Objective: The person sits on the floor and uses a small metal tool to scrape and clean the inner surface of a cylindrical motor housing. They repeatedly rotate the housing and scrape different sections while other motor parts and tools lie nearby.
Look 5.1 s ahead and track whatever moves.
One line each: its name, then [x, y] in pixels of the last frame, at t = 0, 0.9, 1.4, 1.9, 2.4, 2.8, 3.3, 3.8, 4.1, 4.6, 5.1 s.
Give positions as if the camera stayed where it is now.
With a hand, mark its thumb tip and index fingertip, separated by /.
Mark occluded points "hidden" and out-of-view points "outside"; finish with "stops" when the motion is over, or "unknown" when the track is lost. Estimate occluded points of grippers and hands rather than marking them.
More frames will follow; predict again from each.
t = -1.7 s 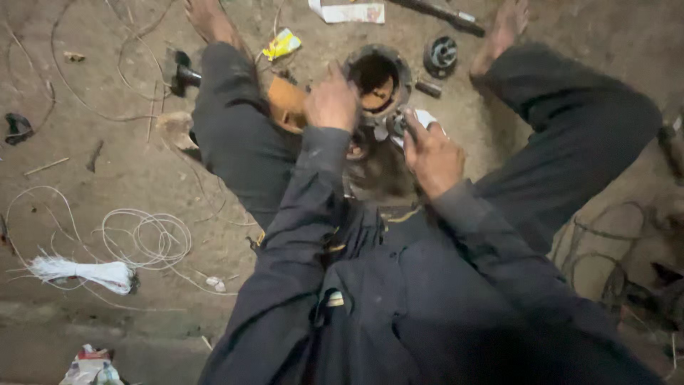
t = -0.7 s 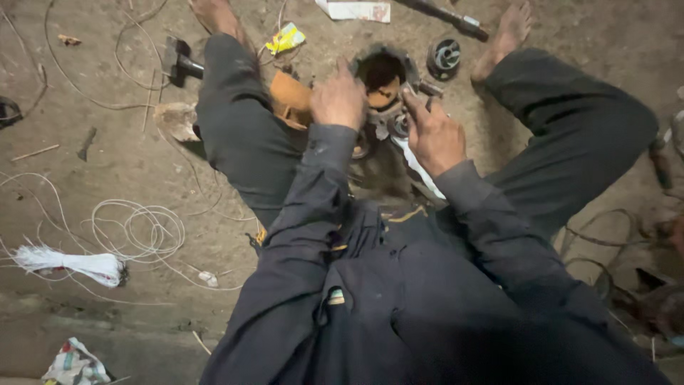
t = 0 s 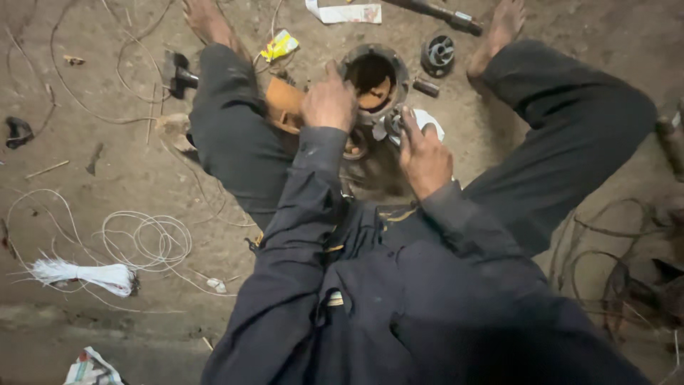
cylindrical motor housing: [373, 80] [425, 45] [465, 38] [502, 16] outside outside outside outside outside outside outside
small metal scraper: [404, 111] [459, 62] [495, 80] [540, 56] [522, 4] [505, 14] outside outside outside outside outside
left hand: [354, 66]/[328, 38] [411, 27]/outside [448, 22]/outside outside outside outside outside outside outside outside outside
right hand: [397, 120]/[397, 84] [454, 92]/[457, 52] [490, 101]/[494, 65] [531, 74]/[541, 45] [513, 21]/outside [497, 21]/outside [479, 9]/outside [494, 13]/outside [508, 10]/outside outside outside

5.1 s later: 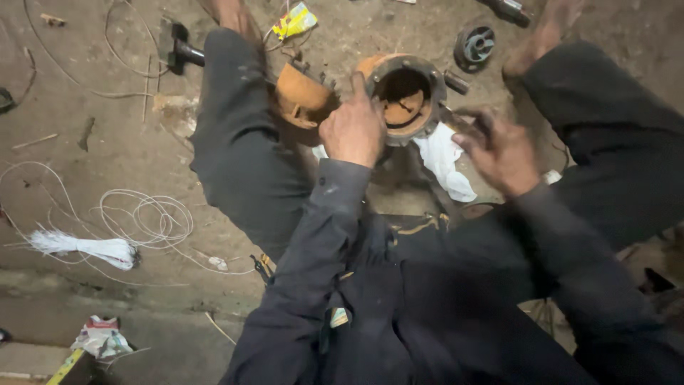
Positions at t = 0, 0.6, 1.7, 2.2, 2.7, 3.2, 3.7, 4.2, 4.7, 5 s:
cylindrical motor housing: [403, 97] [417, 94] [419, 88] [420, 95] [422, 100] [422, 99] [429, 99] [435, 94] [436, 88] [438, 89]
small metal scraper: [450, 118] [462, 105] [463, 92] [464, 109] [465, 105] [468, 114] [479, 121] [481, 118] [487, 106] [486, 103]
left hand: [377, 101]/[354, 71] [390, 102]/[368, 69] [393, 95]/[369, 64] [391, 98]/[369, 70] [395, 106]/[371, 75] [397, 104]/[371, 71] [399, 102]/[379, 76] [403, 103]/[382, 68] [405, 94]/[383, 61] [407, 93]/[385, 61]
right hand: [455, 135]/[462, 111] [474, 107]/[502, 77] [462, 92]/[474, 66] [475, 102]/[483, 76] [464, 110]/[484, 81] [493, 110]/[505, 84] [488, 126]/[521, 109] [494, 122]/[530, 102] [491, 116]/[524, 96] [490, 112]/[530, 81]

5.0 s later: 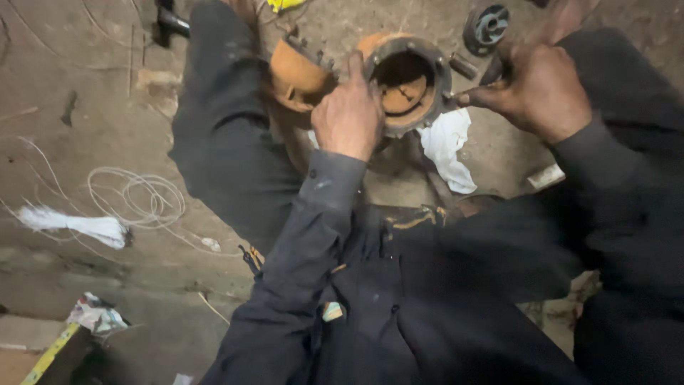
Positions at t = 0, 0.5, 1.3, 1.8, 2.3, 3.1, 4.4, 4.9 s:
cylindrical motor housing: [405, 82] [403, 85] [403, 79] [404, 78] [405, 80] [416, 119] [411, 196] [419, 207]
small metal scraper: [453, 97] [448, 103] [433, 108] [444, 100] [433, 112] [459, 145] [454, 201] [459, 205]
left hand: [375, 85]/[353, 53] [371, 86]/[351, 56] [373, 83]/[351, 52] [376, 85]/[354, 52] [376, 83]/[354, 51] [388, 115]/[363, 76] [393, 184]/[368, 154] [407, 194]/[382, 166]
right hand: [456, 107]/[496, 78] [468, 111]/[500, 84] [441, 110]/[466, 85] [455, 101]/[482, 83] [448, 111]/[477, 88] [465, 154]/[493, 137] [460, 205]/[482, 187] [458, 213]/[487, 198]

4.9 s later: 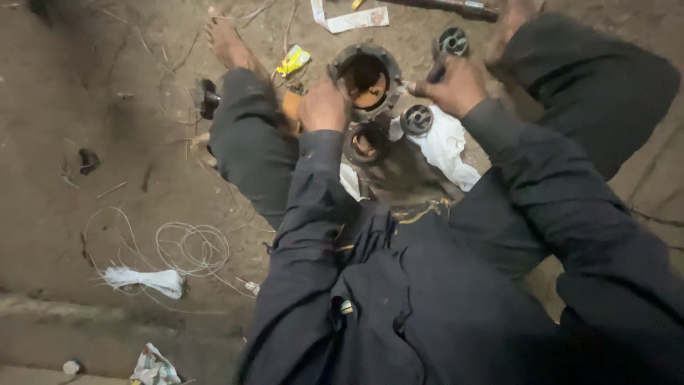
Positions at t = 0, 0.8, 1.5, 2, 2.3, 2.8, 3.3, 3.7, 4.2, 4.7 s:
cylindrical motor housing: [366, 81] [361, 83] [355, 87] [359, 93] [360, 92] [360, 88] [366, 93] [375, 110] [375, 110] [362, 107]
small metal scraper: [406, 86] [397, 95] [390, 103] [394, 107] [395, 111] [394, 103] [400, 107] [410, 111] [421, 128] [404, 121]
left hand: [347, 63]/[326, 50] [344, 78]/[318, 54] [332, 77]/[309, 51] [339, 76]/[317, 55] [339, 79]/[315, 56] [339, 74]/[318, 55] [346, 73]/[327, 55] [407, 116]/[391, 89] [392, 124]/[393, 101] [409, 120]/[379, 100]
right hand: [404, 87]/[431, 77] [402, 131]/[413, 107] [388, 134]/[387, 103] [393, 134]/[392, 107] [395, 139]/[392, 108] [394, 130]/[392, 101] [399, 131]/[399, 101] [405, 135]/[405, 105] [418, 151]/[419, 122] [410, 148]/[409, 120]

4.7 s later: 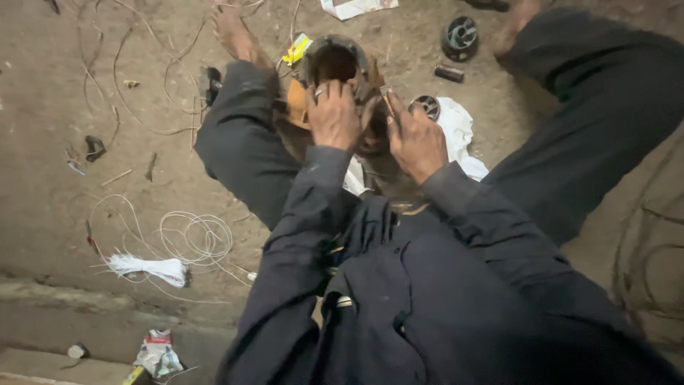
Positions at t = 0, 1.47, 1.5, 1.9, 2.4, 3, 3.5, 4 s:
cylindrical motor housing: [337, 73] [335, 72] [336, 71] [342, 64] [345, 74] [350, 61] [350, 59] [357, 60]
small metal scraper: [385, 93] [376, 74] [378, 76] [383, 66] [394, 99] [390, 82] [391, 84] [397, 82]
left hand: [386, 87]/[355, 66] [380, 81]/[362, 54] [380, 82]/[363, 53] [387, 70]/[369, 38] [363, 108]/[372, 54] [374, 82]/[375, 60] [376, 82]/[377, 55] [387, 76]/[383, 43]
right hand: [390, 122]/[390, 91] [376, 103]/[374, 66] [376, 102]/[374, 64] [378, 86]/[376, 48] [396, 120]/[387, 94] [396, 112]/[393, 84] [397, 115]/[393, 86] [394, 108]/[398, 79]

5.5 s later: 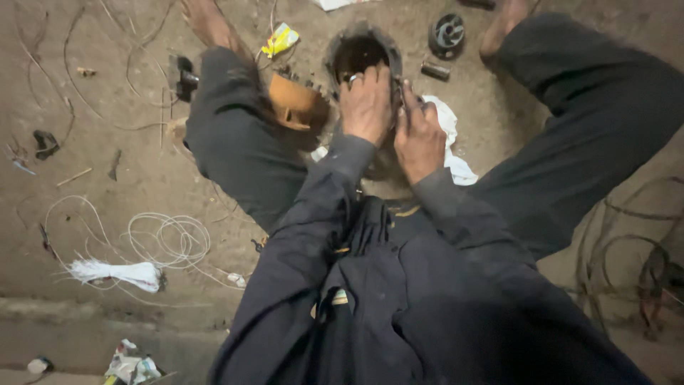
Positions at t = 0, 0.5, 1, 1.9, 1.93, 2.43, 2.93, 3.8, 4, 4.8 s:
cylindrical motor housing: [362, 62] [359, 72] [365, 70] [369, 66] [369, 68] [345, 73] [341, 78] [333, 86] [336, 82] [336, 79]
small metal scraper: [404, 83] [412, 97] [419, 110] [477, 78] [485, 71] [383, 95] [368, 88] [342, 74] [352, 74] [393, 76]
left hand: [397, 78]/[391, 46] [393, 84]/[392, 54] [380, 95]/[390, 58] [352, 38]/[342, 8] [351, 36]/[338, 5] [325, 52]/[314, 23] unknown
right hand: [399, 105]/[404, 72] [422, 36]/[444, 14] [426, 113]/[420, 87] [443, 95]/[446, 90] [445, 92]/[451, 86] [396, 96]/[401, 86] [366, 109]/[366, 94] [355, 71]/[347, 71] [352, 50]/[342, 43] [399, 71]/[397, 63]

